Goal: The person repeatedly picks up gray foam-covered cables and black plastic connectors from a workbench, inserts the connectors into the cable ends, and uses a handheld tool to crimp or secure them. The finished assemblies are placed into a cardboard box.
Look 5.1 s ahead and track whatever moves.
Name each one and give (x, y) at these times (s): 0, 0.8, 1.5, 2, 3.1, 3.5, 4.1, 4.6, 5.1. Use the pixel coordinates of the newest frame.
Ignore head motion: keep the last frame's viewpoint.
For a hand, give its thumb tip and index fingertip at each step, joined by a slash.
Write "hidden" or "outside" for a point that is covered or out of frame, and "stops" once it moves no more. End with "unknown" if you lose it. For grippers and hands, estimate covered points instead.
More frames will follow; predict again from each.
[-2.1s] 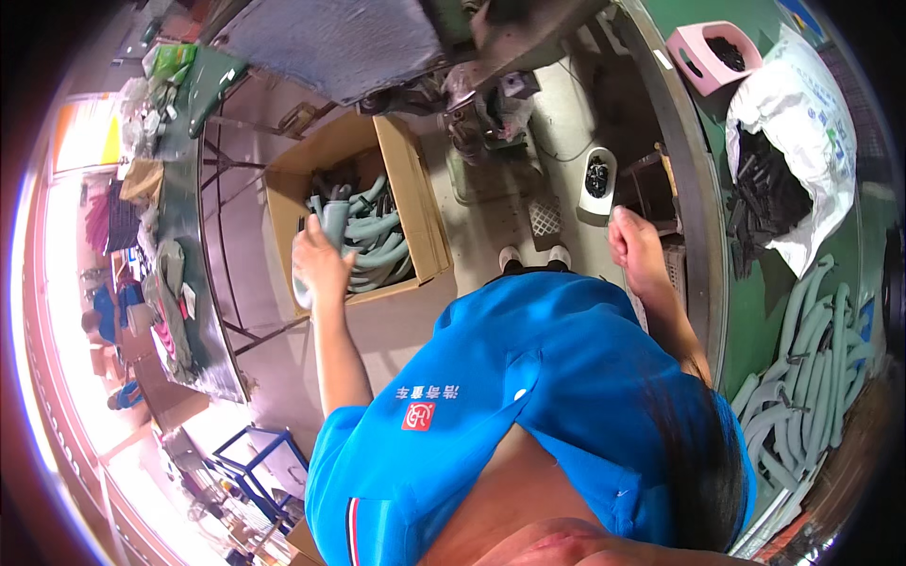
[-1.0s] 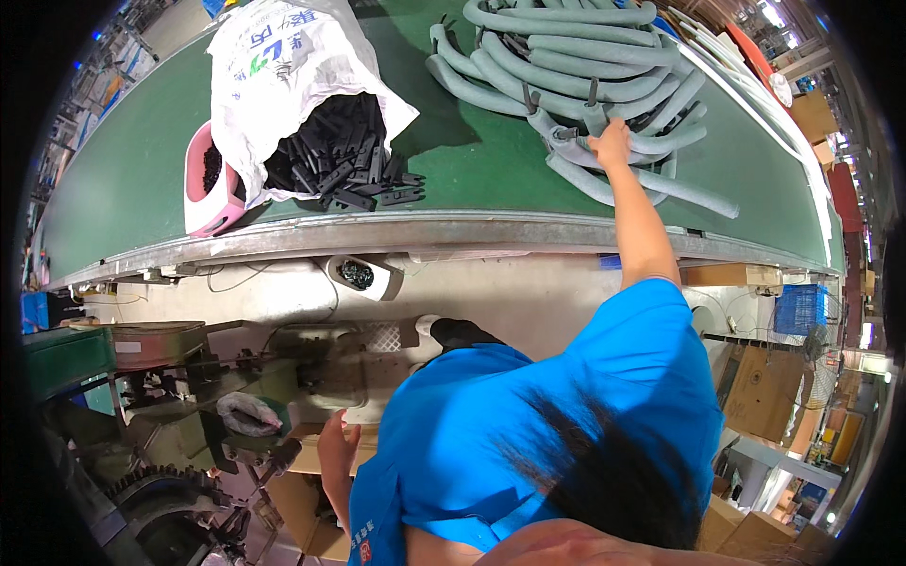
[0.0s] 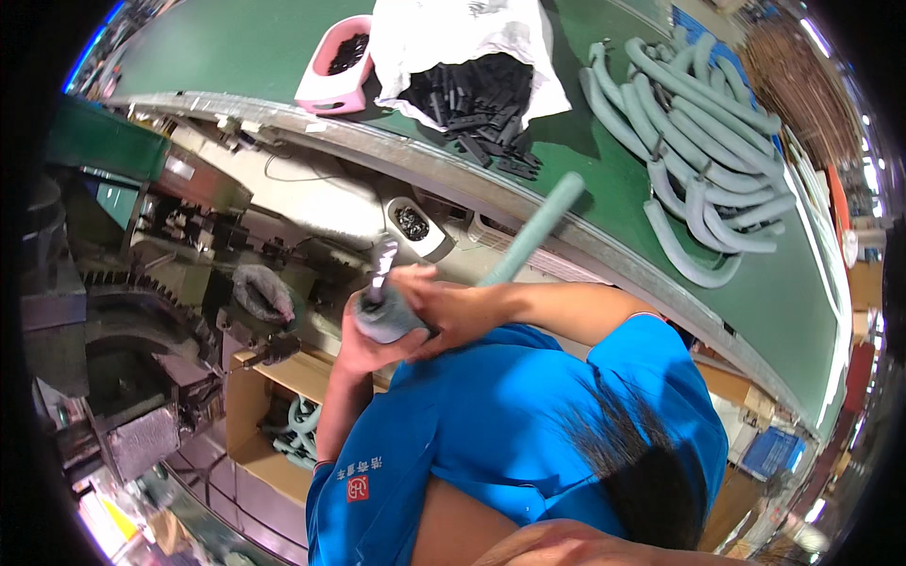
gray foam-covered curved tube: (493, 280) (321, 393) (350, 413) (362, 416) (377, 415) (350, 434) (336, 444) (327, 440) (319, 432)
black plastic connector: hidden (389, 247) (360, 327) (359, 328) (369, 388) (336, 392) (318, 402) (310, 398) (302, 389)
left hand: (424, 336)/(415, 293) (361, 399)/(336, 381) (379, 425)/(360, 411) (389, 431)/(370, 414) (399, 427)/(380, 410) (364, 439)/(345, 427) (348, 447)/(331, 437) (343, 444)/(324, 434) (335, 436)/(317, 422)
right hand: (413, 361)/(391, 323) (388, 239)/(387, 240) (365, 323)/(354, 320) (360, 326)/(351, 321) (357, 380)/(372, 372) (280, 294)/(284, 291) (267, 269)/(263, 254) (240, 339)/(244, 341) (238, 315)/(263, 324)

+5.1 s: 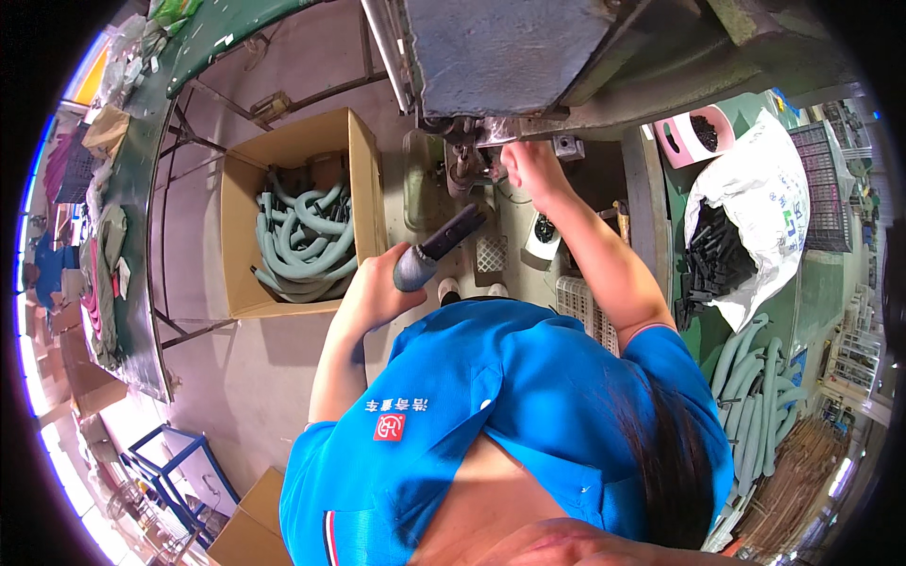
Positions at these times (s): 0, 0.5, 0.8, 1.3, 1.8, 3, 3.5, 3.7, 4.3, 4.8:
gray foam-covered curved tube: (411, 272) (428, 175) (372, 260) (353, 241) (356, 229) (496, 287) (575, 317) (589, 347) (584, 337) (587, 306)
black plastic connector: (452, 231) (473, 150) (469, 158) (479, 147) (477, 159) (331, 134) (491, 174) (551, 197) (673, 258) (651, 252)
left hand: (421, 292)/(416, 263) (431, 191)/(430, 154) (437, 205)/(438, 196) (392, 200)/(387, 166) (391, 193)/(391, 154) (411, 229)/(394, 205) (542, 268)/(525, 222) (675, 334)/(670, 187) (602, 376)/(632, 308) (588, 328)/(604, 284)
right hand: (504, 127)/(503, 158) (485, 130)/(486, 114) (480, 122)/(479, 122) (499, 122)/(496, 157) (502, 123)/(500, 162) (658, 294)/(641, 286) (553, 348)/(547, 321) (522, 368)/(524, 336) (536, 349)/(544, 305) (667, 305)/(670, 301)

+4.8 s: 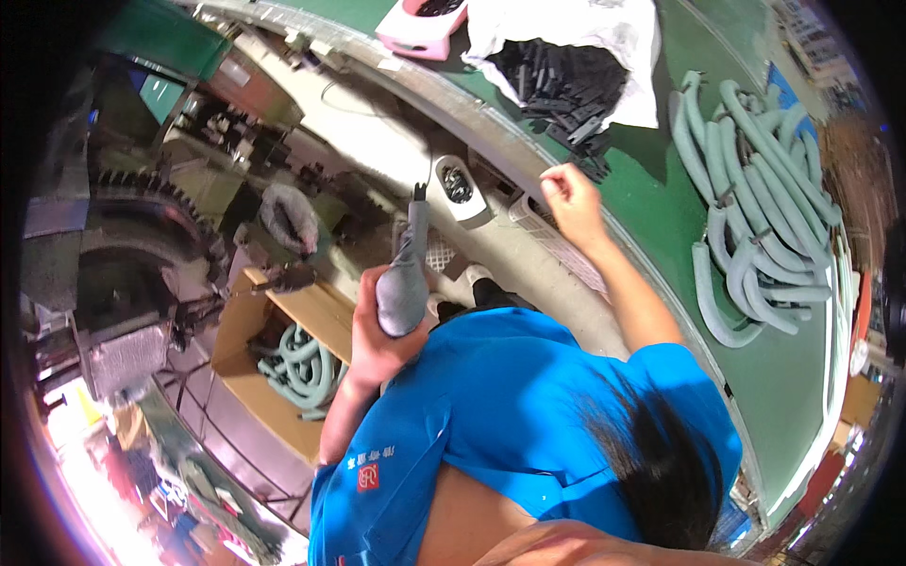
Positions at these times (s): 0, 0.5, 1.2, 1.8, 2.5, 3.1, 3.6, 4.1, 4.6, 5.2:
gray foam-covered curved tube: (401, 304) (411, 296) (410, 313) (401, 352) (373, 393) (301, 346) (304, 358) (303, 366) (305, 366) (283, 340)
black plastic connector: (420, 192) (421, 190) (429, 203) (416, 241) (355, 286) hidden hidden hidden hidden hidden
black plastic connector: hidden hidden hidden (468, 262) (397, 346) (301, 288) (296, 302) (293, 309) (294, 308) (277, 279)
left hand: (423, 317)/(400, 271) (443, 318)/(405, 256) (432, 331)/(408, 276) (417, 379)/(403, 317) (410, 413)/(395, 363) (316, 367)/(296, 324) (316, 375)/(299, 336) (317, 380)/(299, 343) (321, 381)/(302, 343) (296, 355)/(272, 316)
right hand: (540, 186)/(541, 179) (419, 320)/(414, 245) (505, 171)/(506, 156) (479, 248)/(459, 246) (378, 325)/(389, 332) (280, 251)/(313, 251) (302, 219)/(308, 208) (273, 242)/(282, 250) (252, 276)/(264, 282) (263, 255)/(266, 249)

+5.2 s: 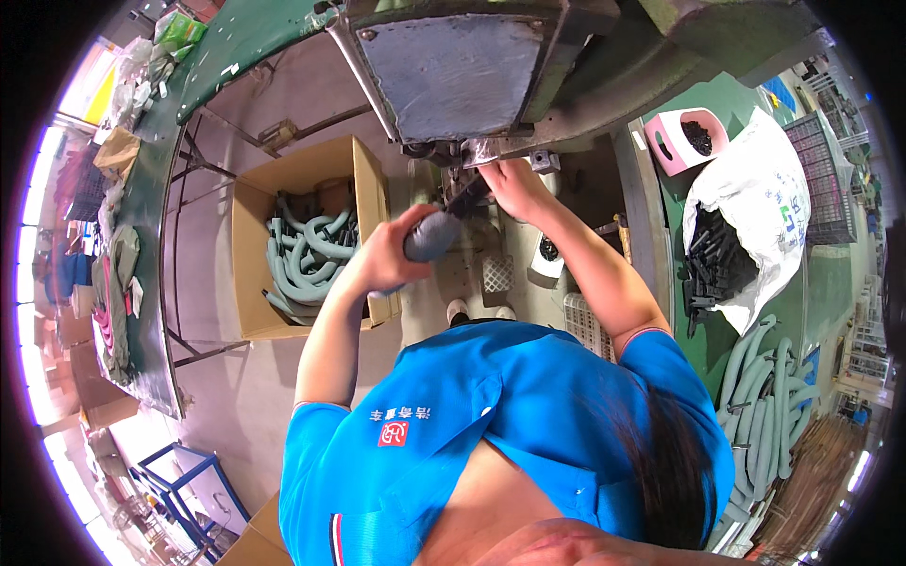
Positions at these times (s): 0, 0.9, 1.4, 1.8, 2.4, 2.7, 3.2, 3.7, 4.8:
gray foam-covered curved tube: (425, 242) (398, 243) (393, 244) (388, 239) (381, 300) (297, 332) hidden hidden hidden
gray foam-covered curved tube: (691, 465) (691, 465) (691, 465) (691, 465) (691, 465) (691, 465) (687, 479) (700, 427) (614, 358)
black plastic connector: (470, 194) (473, 181) (471, 184) (473, 171) (436, 307) hidden hidden hidden hidden
left hand: (425, 266)/(435, 215) (425, 233)/(439, 183) (422, 235)/(436, 187) (419, 233)/(436, 178) (395, 337)/(407, 301) (317, 314)/(321, 279) (397, 290)/(402, 261) (645, 372)/(659, 341) (549, 352)/(568, 317)
right hand: (473, 164)/(472, 161) (475, 138)/(475, 144) (480, 140)/(478, 140) (479, 130)/(476, 143) (445, 289)/(453, 297) (504, 305)/(514, 304) (674, 437)/(692, 436) (616, 381)/(637, 374) (695, 352)/(678, 339)

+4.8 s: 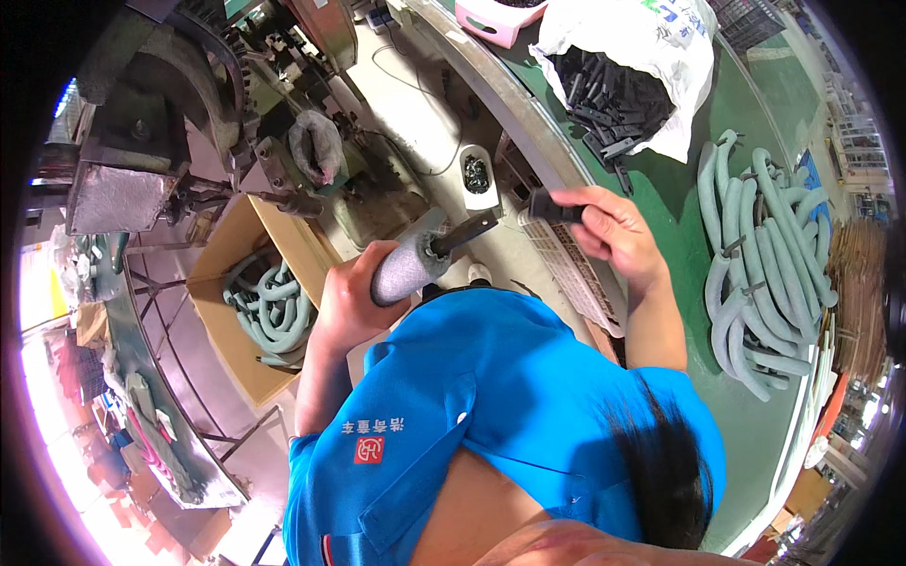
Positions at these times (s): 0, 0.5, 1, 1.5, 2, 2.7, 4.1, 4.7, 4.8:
gray foam-covered curved tube: (394, 277) (391, 304) (325, 313) (256, 339) (231, 322) (228, 318) (230, 310) (223, 297) (222, 295)
black plastic connector: (558, 208) (519, 261) (392, 256) (315, 270) (311, 253) (289, 242) (290, 176) (297, 173) (299, 175)
left hand: (407, 294)/(400, 251) (401, 320)/(409, 278) (355, 321)/(341, 294) (300, 344)/(285, 322) (290, 325)/(277, 301) (280, 318)/(266, 299) (276, 249)/(267, 230) (267, 234)/(253, 206) (269, 233)/(256, 204)
right hand: (586, 210)/(559, 205) (538, 241)/(508, 236) (398, 225)/(399, 238) (329, 146)/(329, 142) (333, 142)/(334, 139) (273, 184)/(275, 182) (282, 145)/(293, 155) (297, 145)/(313, 149) (299, 150)/(309, 151)

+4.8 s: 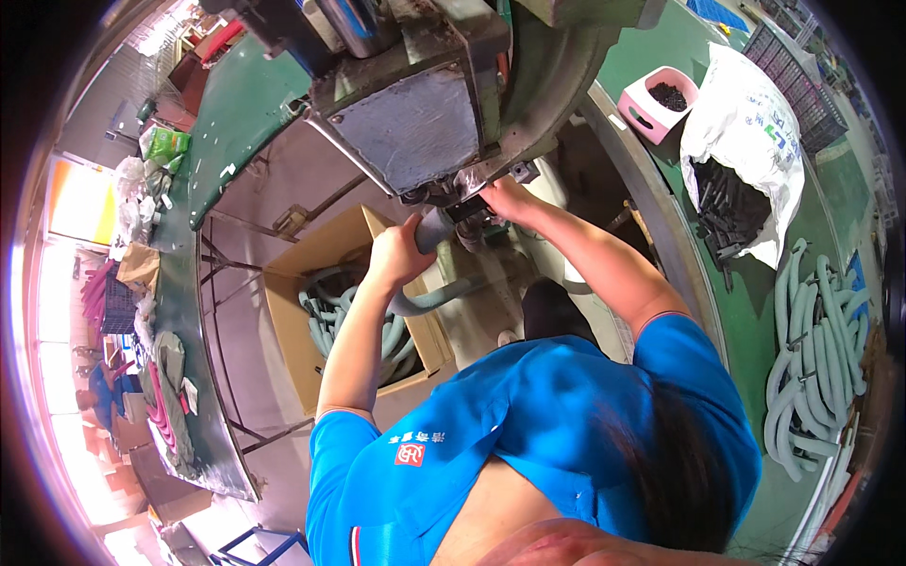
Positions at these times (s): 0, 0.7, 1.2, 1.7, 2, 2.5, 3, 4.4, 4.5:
gray foam-covered curved tube: (399, 299) (392, 296) (470, 328) (533, 322) (598, 316) (614, 323) (608, 332) (584, 359) (583, 360)
black plastic connector: (470, 207) (471, 199) (527, 311) (359, 250) (450, 273) (550, 255) (697, 231) (628, 245) (623, 242)
left hand: (431, 253)/(420, 219) (428, 251)/(417, 217) (482, 334)/(475, 309) (425, 294)/(410, 272) (466, 287)/(466, 284) (672, 260)/(638, 173) (651, 341)/(649, 281) (592, 390)/(600, 346) (593, 393)/(600, 350)
right hand: (472, 183)/(475, 187) (480, 174)/(488, 189) (529, 277)/(553, 309) (663, 274)/(653, 296) (632, 315)/(615, 286) (568, 366)/(568, 342) (572, 355)/(575, 336) (671, 303)/(651, 302) (668, 304)/(650, 302)

